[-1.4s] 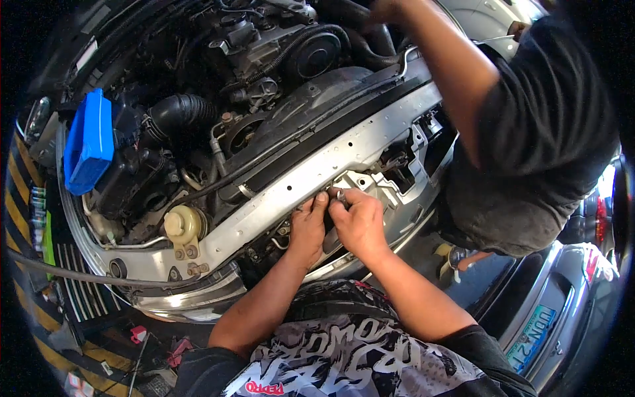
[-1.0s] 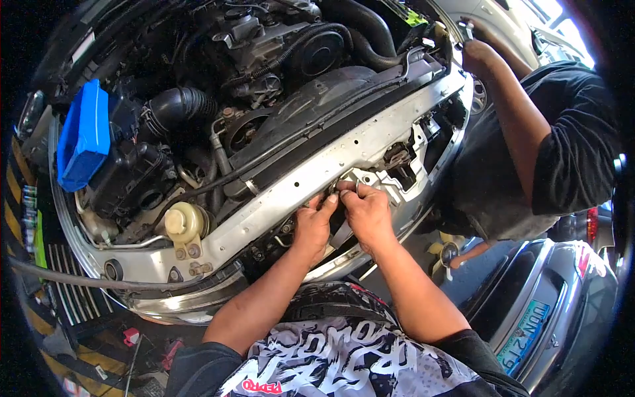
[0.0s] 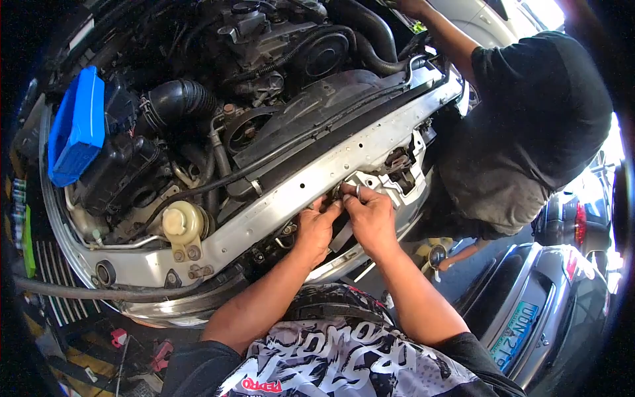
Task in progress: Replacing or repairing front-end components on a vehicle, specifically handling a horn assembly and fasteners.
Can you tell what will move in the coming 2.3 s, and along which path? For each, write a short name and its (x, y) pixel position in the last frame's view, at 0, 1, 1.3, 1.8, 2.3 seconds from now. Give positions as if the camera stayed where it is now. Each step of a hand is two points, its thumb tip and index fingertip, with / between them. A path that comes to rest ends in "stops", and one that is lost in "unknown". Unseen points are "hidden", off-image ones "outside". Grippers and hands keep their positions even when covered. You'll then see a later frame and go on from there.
left hand: (338, 199)/(335, 186) (336, 199)/(337, 187) (333, 193)/(334, 185) (328, 193)/(329, 186) (322, 197)/(328, 190)

